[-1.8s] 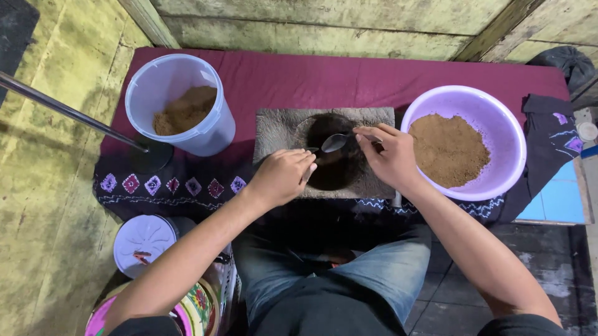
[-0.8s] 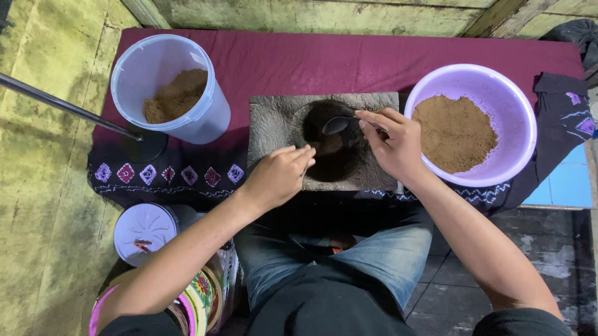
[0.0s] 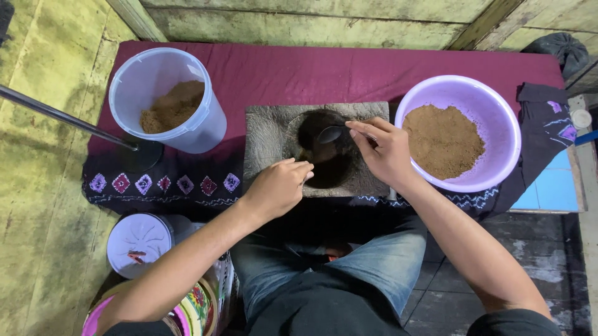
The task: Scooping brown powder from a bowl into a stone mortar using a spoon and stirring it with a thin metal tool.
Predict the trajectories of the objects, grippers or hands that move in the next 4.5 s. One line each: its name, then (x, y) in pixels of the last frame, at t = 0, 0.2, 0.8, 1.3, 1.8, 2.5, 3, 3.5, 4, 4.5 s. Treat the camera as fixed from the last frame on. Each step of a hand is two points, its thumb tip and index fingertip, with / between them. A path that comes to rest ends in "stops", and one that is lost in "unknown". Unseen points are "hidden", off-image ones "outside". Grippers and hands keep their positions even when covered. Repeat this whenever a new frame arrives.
metal spoon: (348, 129) (348, 130) (347, 133) (344, 136) (342, 140) (312, 163) (312, 169) (325, 160) (327, 163) (348, 157)
thin metal spoon: (305, 159) (306, 144) (301, 165) (302, 142) (294, 120) (293, 111) stops
left hand: (306, 174)/(312, 165) (307, 164)/(309, 149) (307, 183)/(315, 173) (296, 149)/(303, 142) (301, 113)/(297, 113) stops
right hand: (355, 129)/(348, 124) (354, 131)/(347, 125) (353, 132)/(345, 128) (351, 136)/(343, 131) (348, 145)/(342, 140) (323, 170)/(311, 166) (330, 175)/(319, 175) (337, 165)/(330, 165) (346, 165)/(335, 167) (363, 181)/(352, 166)

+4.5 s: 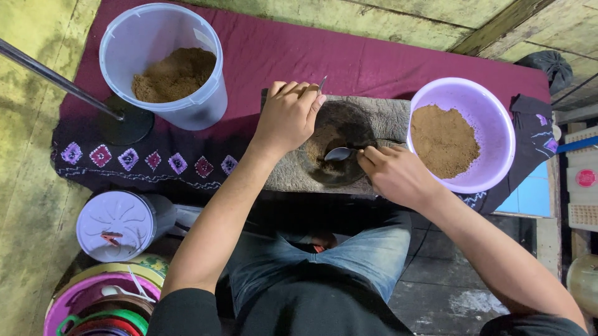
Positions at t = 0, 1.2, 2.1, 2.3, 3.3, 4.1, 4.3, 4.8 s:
metal spoon: (361, 149) (392, 147) (498, 138) (477, 147) (458, 157) (470, 149) (468, 149) (472, 141)
thin metal spoon: (319, 93) (317, 107) (317, 105) (316, 106) (320, 110) stops
right hand: (374, 176)/(364, 159) (407, 152)/(401, 152) (507, 148)/(504, 142) (482, 153)/(480, 147) (459, 163)/(454, 164) (471, 156)/(467, 159) (468, 154)/(464, 157) (472, 152)/(473, 147)

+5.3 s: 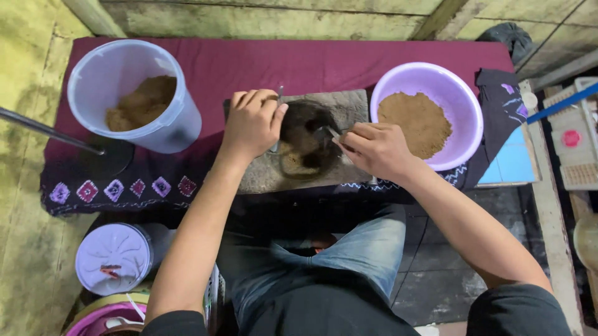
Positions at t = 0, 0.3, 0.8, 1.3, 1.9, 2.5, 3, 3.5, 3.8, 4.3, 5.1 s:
metal spoon: (338, 140) (317, 136) (304, 131) (321, 143) (318, 151) (299, 162) (302, 159) (303, 152) (316, 144) (326, 148) (321, 156)
thin metal spoon: (278, 117) (279, 109) (280, 108) (280, 109) (280, 109) (277, 103) stops
right hand: (340, 143)/(346, 145) (330, 153)/(332, 155) (319, 147)/(320, 147) (335, 157)/(337, 159) (329, 168)/(333, 168) (313, 174)/(319, 177) (321, 170)/(326, 171) (319, 158)/(336, 157) (327, 149)/(342, 152) (332, 153)/(342, 149) (325, 164)/(331, 157)

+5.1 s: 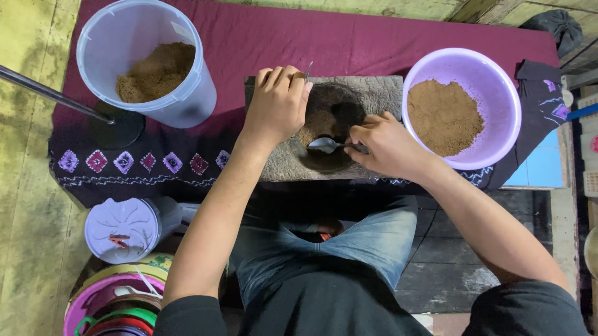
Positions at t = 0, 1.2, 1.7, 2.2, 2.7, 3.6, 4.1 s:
metal spoon: (346, 145) (341, 155) (366, 139) (494, 109) (508, 105) (455, 125) (450, 131)
thin metal spoon: (306, 79) (306, 81) (304, 96) (306, 100) stops
right hand: (349, 154)/(357, 147) (348, 151)/(353, 156) (381, 140)/(373, 138) (502, 115)/(501, 108) (514, 118)/(515, 110) (461, 137)/(459, 130) (458, 140)/(457, 141)

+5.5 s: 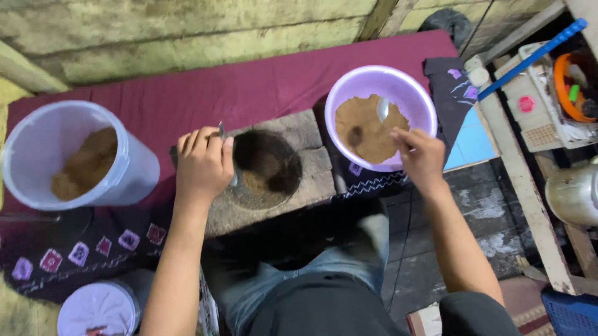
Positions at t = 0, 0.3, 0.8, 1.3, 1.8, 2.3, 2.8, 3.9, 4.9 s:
metal spoon: (390, 125) (340, 149) (272, 162) (258, 167) (255, 163) (264, 160) (268, 163) (262, 168) (259, 191)
thin metal spoon: (227, 153) (229, 148) (241, 156) (246, 157) (246, 155) (248, 156) (248, 156) (218, 136) (221, 127)
left hand: (232, 138)/(221, 147) (234, 138)/(224, 142) (246, 153)/(242, 151) (244, 160)/(244, 157) (240, 162)/(244, 157) (242, 162)/(245, 157) (242, 161)/(244, 154) (224, 138)/(222, 135) (224, 136)/(223, 137)
right hand: (396, 136)/(393, 134) (356, 162)/(351, 159) (286, 166)/(273, 160) (275, 172)/(263, 172) (279, 177)/(258, 170) (286, 174)/(269, 170) (288, 180)/(273, 175) (278, 179)/(263, 178) (286, 194)/(264, 194)

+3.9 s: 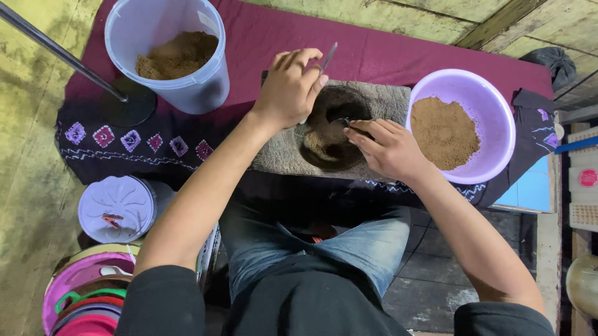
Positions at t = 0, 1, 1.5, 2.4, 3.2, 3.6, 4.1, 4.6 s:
metal spoon: (348, 122) (332, 144) (343, 143) (349, 123) (345, 107) (346, 114) (340, 110) (361, 130)
thin metal spoon: (319, 75) (325, 67) stops
right hand: (358, 139)/(345, 132) (357, 157)/(336, 149) (364, 148)/(348, 147) (366, 138)/(353, 126) (361, 117)/(348, 109) (370, 121)/(357, 117) (360, 119)/(348, 113) (388, 148)/(367, 132)

